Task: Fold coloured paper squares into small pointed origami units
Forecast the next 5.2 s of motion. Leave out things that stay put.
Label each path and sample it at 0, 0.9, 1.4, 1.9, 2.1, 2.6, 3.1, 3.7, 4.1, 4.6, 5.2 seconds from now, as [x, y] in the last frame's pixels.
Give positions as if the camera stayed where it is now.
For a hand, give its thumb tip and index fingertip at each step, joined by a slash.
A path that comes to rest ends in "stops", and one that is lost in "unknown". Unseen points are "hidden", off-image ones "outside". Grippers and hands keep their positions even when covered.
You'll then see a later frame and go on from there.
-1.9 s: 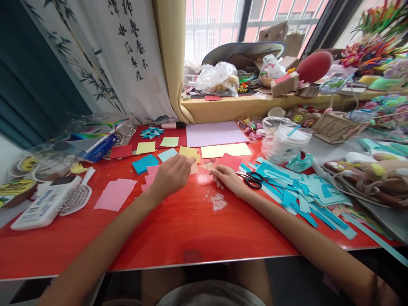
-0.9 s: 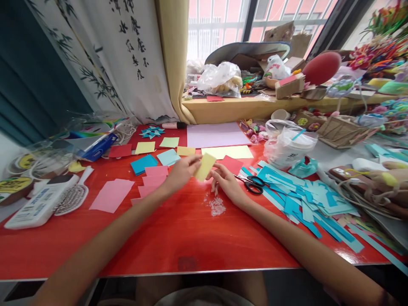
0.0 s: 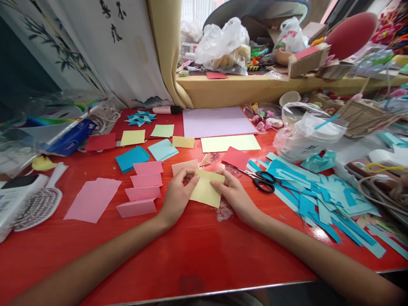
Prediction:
yellow origami paper: [207, 188] [217, 193] [218, 194] [219, 193] [219, 191] [216, 188] [210, 190] [211, 189] [217, 184] [213, 189] [211, 194]
left hand: [199, 176]/[199, 178] [206, 192]/[208, 196] [209, 194]/[212, 198] [209, 194]/[213, 196] [209, 193]/[213, 195] [205, 183]/[207, 179] [204, 179]/[202, 186] [207, 181]/[202, 189] [207, 185]/[204, 191] [205, 179]/[202, 185] [202, 178]/[201, 187]
right hand: [211, 181]/[211, 178] [216, 176]/[209, 180] [216, 175]/[212, 181] [216, 174]/[209, 179] [214, 177]/[209, 179] [213, 181]/[209, 168] [208, 189]/[205, 170] [208, 185]/[206, 177] [215, 180]/[212, 172] [210, 183]/[207, 177] [217, 180]/[205, 176]

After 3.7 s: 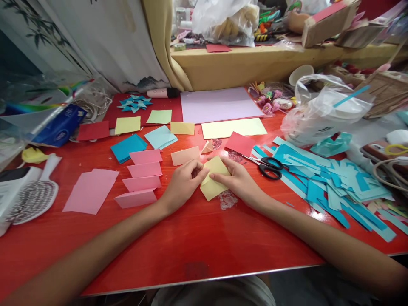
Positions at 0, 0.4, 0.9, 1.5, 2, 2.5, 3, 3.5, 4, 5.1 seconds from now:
yellow origami paper: [214, 178] [219, 171] [215, 177] [214, 183] [215, 183] [213, 186] [216, 189] [217, 192] [217, 192] [215, 161]
left hand: [209, 169]/[203, 177] [209, 173]/[206, 179] [206, 167]/[204, 174] [204, 166]/[203, 176] [202, 161]/[200, 177] [203, 163]/[200, 176] [206, 168]/[205, 178] stops
right hand: [211, 173]/[208, 165] [217, 167]/[215, 159] [212, 171]/[208, 164] [220, 168]/[207, 164] [220, 170]/[206, 166] [218, 173]/[204, 169] [210, 172]/[212, 183] [211, 178]/[215, 186] [211, 177]/[214, 186] [210, 171]/[210, 159]

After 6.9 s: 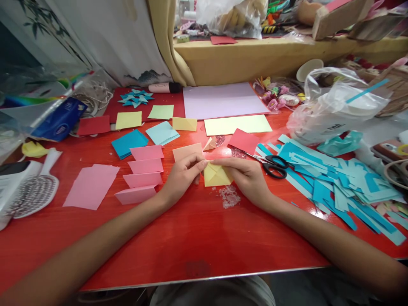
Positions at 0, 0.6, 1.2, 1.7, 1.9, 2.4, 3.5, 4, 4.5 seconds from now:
yellow origami paper: [216, 175] [218, 178] [219, 177] [218, 178] [218, 180] [218, 155] [212, 162] stops
left hand: [208, 161]/[206, 172] [209, 164]/[208, 174] [207, 165]/[209, 171] [209, 165]/[208, 173] [212, 166]/[209, 172] [203, 157]/[201, 163] [209, 166]/[210, 168] [212, 170]/[213, 168] [214, 168]/[208, 155]
right hand: [226, 166]/[211, 161] [215, 166]/[208, 172] [215, 165]/[208, 171] [216, 166]/[211, 173] [213, 169]/[214, 178] [212, 169]/[212, 169] [212, 171]/[206, 172] [212, 169]/[211, 176] [216, 167]/[214, 174]

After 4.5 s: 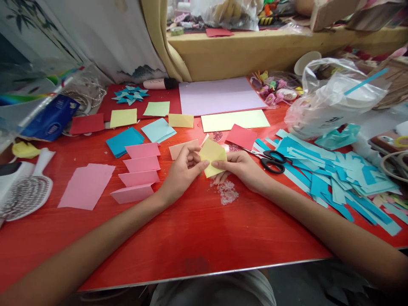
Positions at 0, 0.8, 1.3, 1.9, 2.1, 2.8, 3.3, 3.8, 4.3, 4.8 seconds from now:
yellow origami paper: [212, 157] [211, 164] [211, 166] [215, 169] [215, 169] [217, 171] [219, 171] [221, 171] [221, 173] [218, 170]
left hand: [211, 164]/[205, 151] [205, 158]/[203, 160] [202, 157]/[202, 154] [205, 160]/[211, 158] [205, 162]/[212, 159] [206, 165]/[218, 156] [209, 169]/[219, 158] [211, 171]/[219, 158] [210, 171]/[220, 162] [208, 165]/[215, 163]
right hand: [213, 163]/[211, 171] [214, 156]/[207, 164] [217, 156]/[210, 154] [218, 155]/[211, 153] [220, 152]/[213, 151] [219, 154]/[211, 159] [218, 154]/[216, 163] [218, 155]/[215, 161] [216, 157]/[217, 163] [217, 153]/[215, 163]

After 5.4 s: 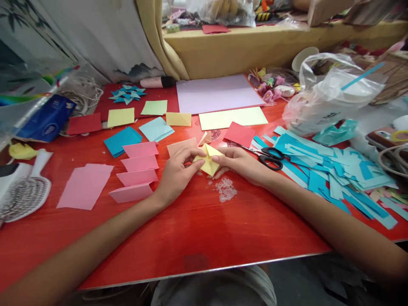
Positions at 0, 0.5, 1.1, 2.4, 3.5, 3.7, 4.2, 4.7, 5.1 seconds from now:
yellow origami paper: [210, 160] [209, 159] [200, 154] [204, 164] [207, 160] [204, 168] [208, 160] stops
left hand: [204, 160]/[205, 157] [205, 159]/[204, 157] [193, 151]/[192, 137] [205, 158]/[202, 163] [207, 159]/[198, 170] [206, 159]/[203, 164] [205, 159]/[200, 170] [205, 161]/[205, 160] [203, 161]/[204, 159]
right hand: [211, 157]/[204, 162] [213, 156]/[207, 155] [211, 163]/[199, 156] [209, 160]/[203, 165] [212, 157]/[207, 162] [209, 161]/[208, 170] [212, 156]/[213, 167] [213, 155]/[212, 156] [213, 156]/[216, 155]

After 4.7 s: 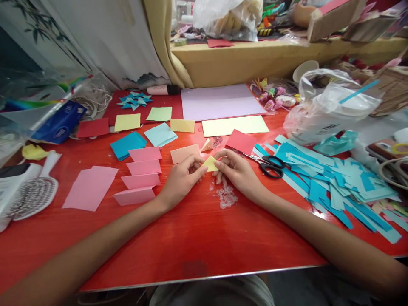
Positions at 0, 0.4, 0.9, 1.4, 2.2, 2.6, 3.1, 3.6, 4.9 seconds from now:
left hand: [207, 167]/[207, 166] [205, 167]/[206, 165] [203, 165]/[208, 166] [206, 165]/[207, 165] [205, 166]/[206, 168] [206, 168]/[207, 170] [206, 168]/[205, 164] [211, 170]/[209, 164] [213, 175]/[220, 161]
right hand: [215, 162]/[214, 162] [215, 163]/[217, 162] [215, 164]/[213, 162] [213, 165]/[212, 164] [214, 161]/[210, 158] [211, 165]/[208, 168] [210, 167]/[209, 168] [210, 168]/[213, 172] [214, 168]/[214, 178]

